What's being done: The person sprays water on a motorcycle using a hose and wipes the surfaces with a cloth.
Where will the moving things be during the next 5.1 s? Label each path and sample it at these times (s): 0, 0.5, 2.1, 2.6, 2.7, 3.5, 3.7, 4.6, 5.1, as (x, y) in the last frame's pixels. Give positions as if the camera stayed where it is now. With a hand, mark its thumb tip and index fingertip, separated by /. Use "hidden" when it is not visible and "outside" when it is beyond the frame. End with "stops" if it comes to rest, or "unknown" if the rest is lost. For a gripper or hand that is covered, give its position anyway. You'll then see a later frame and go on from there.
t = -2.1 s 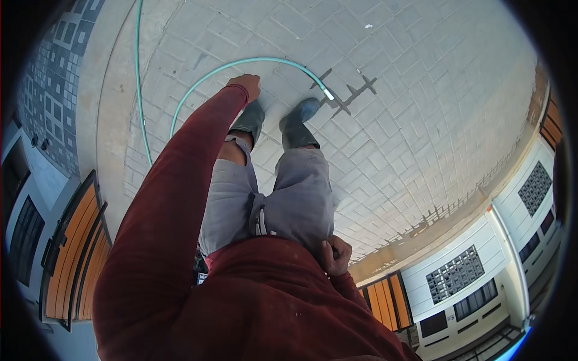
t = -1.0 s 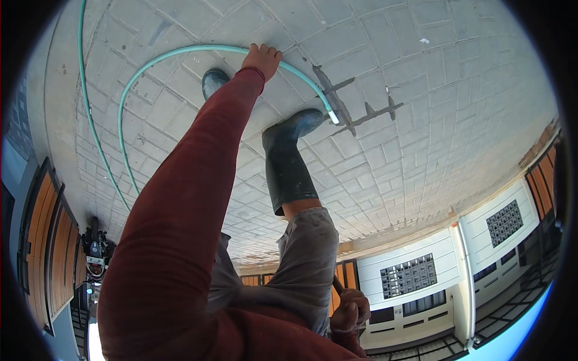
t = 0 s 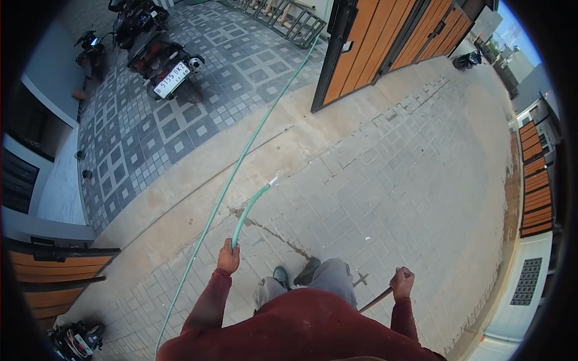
green garden hose: (238, 227) (230, 162) (243, 16) outside outside outside outside outside outside
broom with wooden handle and green collar: (376, 301) (385, 128) hidden outside outside outside stops
short white pipe nozzle: (274, 181) hidden (281, 20) outside outside outside outside outside (276, 59)
left hand: (237, 245)/(235, 244) (229, 174)/(225, 175) (233, 13)/(232, 14) outside outside outside outside outside outside
right hand: (398, 268)/(399, 279) (408, 86)/(411, 101) unknown

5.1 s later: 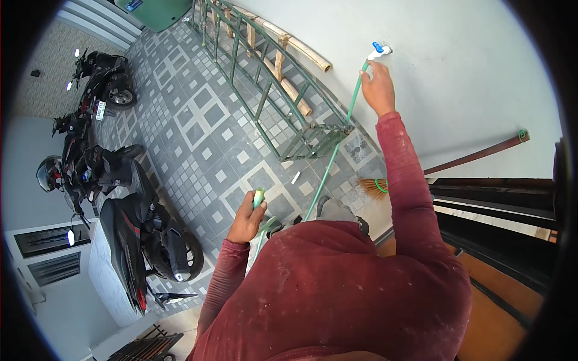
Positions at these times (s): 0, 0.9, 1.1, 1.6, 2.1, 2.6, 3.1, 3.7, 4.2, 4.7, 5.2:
green garden hose: (258, 199) (240, 234) (235, 225) (215, 203) (204, 217) (172, 158) (170, 107) (162, 67) (165, 68) stops
left hand: (264, 203)/(263, 201) (247, 238)/(244, 238) (241, 229)/(234, 226) (223, 210)/(207, 202) (218, 273)/(221, 276) (142, 187)/(144, 195) (119, 119)/(122, 123) (126, 79)/(127, 83) (134, 74)/(133, 76) (143, 77)/(140, 80) (147, 75)/(143, 80)
right hand: (364, 71)/(370, 62) (385, 50)/(380, 48) (319, 90)/(315, 77) (202, 185)/(199, 185) (184, 91)/(186, 97) (185, 70)/(193, 73) (205, 48)/(208, 48) (194, 23)/(198, 23) (203, 55)/(206, 56) (197, 77)/(199, 78) (194, 79)/(196, 80)

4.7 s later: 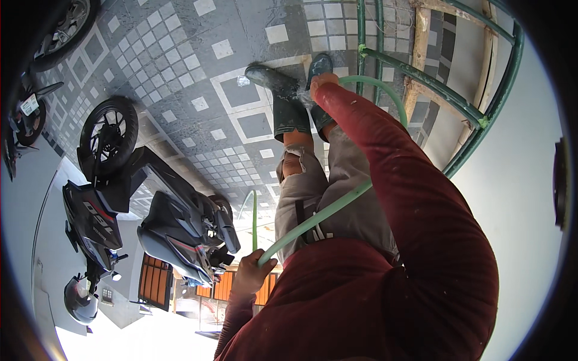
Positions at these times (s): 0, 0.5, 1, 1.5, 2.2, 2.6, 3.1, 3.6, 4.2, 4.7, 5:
green garden hose: (316, 219) (318, 221) (327, 212) (322, 216) (337, 212) (377, 35) hidden hidden hidden hidden hidden
left hand: (274, 260)/(267, 264) (284, 256)/(275, 261) (282, 254)/(276, 259) (284, 253)/(276, 259) (277, 268)/(278, 269) outside/(259, 360) unknown
right hand: (317, 87)/(319, 86) (303, 71)/(305, 70) (342, 69)/(346, 71) (318, 98)/(319, 96) (379, 33)/(389, 41) outside unknown

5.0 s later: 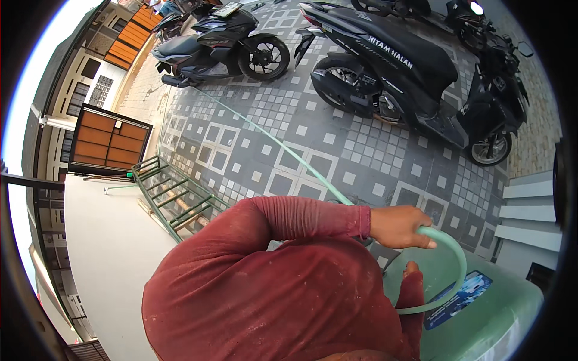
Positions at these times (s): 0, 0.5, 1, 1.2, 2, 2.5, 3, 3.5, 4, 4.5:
green garden hose: (456, 250) (370, 193) (401, 191) (430, 181) (467, 189) (482, 191) (493, 187) (502, 220) (504, 214) (506, 235)
left hand: (433, 246)/(417, 239) (339, 206)/(326, 209) (369, 172)/(359, 178) (398, 150)/(387, 155) (454, 157)/(443, 156) (464, 167)/(456, 166) (485, 176)/(476, 177) (509, 239)/(500, 248) (499, 235)/(493, 236) (509, 232)/(507, 228)
right hand: (407, 264)/(404, 267) (417, 250)/(417, 249) (434, 256)/(435, 255) (445, 254)/(446, 254) (482, 232)/(479, 233) (507, 227)/(504, 230) (518, 210)/(517, 211) (521, 203)/(520, 202) (529, 201)/(528, 199) (523, 199)/(524, 199)

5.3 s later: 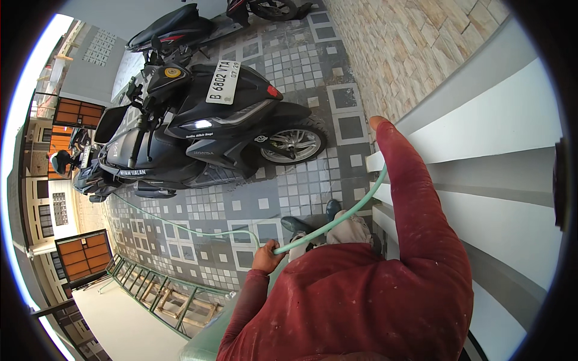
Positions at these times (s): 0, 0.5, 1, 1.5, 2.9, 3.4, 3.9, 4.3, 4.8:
green garden hose: (325, 228) (329, 214) (326, 224) (328, 258) (263, 255) (270, 265) (297, 263) (298, 260) (292, 251)
left hand: (287, 252)/(276, 250) (290, 244)/(280, 243) (289, 249)/(282, 249) (289, 280)/(281, 281) (247, 298)/(251, 297) (249, 305)/(254, 306) (274, 294)/(274, 299) (281, 286)/(278, 291) (278, 282)/(277, 286)
right hand: (371, 125)/(372, 125) (364, 99)/(364, 100) (371, 126)/(373, 128) (352, 187)/(355, 188) (251, 234)/(254, 228) (246, 228)/(251, 227) (264, 215)/(267, 216) (249, 218)/(255, 217) (246, 229)/(250, 226)

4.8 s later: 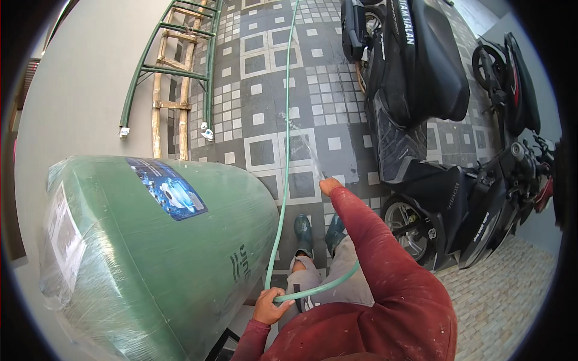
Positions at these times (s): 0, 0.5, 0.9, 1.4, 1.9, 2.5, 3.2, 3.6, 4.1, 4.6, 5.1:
green garden hose: (321, 289) (326, 279) (321, 282) (297, 254) (309, 257) (378, 299) (403, 297) (414, 289) (390, 312) (398, 319) (411, 308)
left hand: (292, 301)/(282, 296) (294, 300)/(284, 297) (286, 302)/(279, 298) (267, 297)/(264, 292) (286, 280)/(276, 277) (413, 295)/(403, 297) (378, 281)/(366, 274) (393, 299)/(376, 291) (401, 318)/(386, 311) (403, 320)/(389, 315) (405, 311)/(390, 310)
right hand: (322, 186)/(323, 187) (292, 192)/(296, 190) (302, 179)/(303, 184) (333, 184)/(329, 184) (353, 243)/(352, 239) (402, 290)/(402, 291) (432, 310)/(430, 313) (434, 316)/(430, 316) (428, 283)/(425, 282) (428, 287)/(424, 285) (446, 281)/(441, 281)

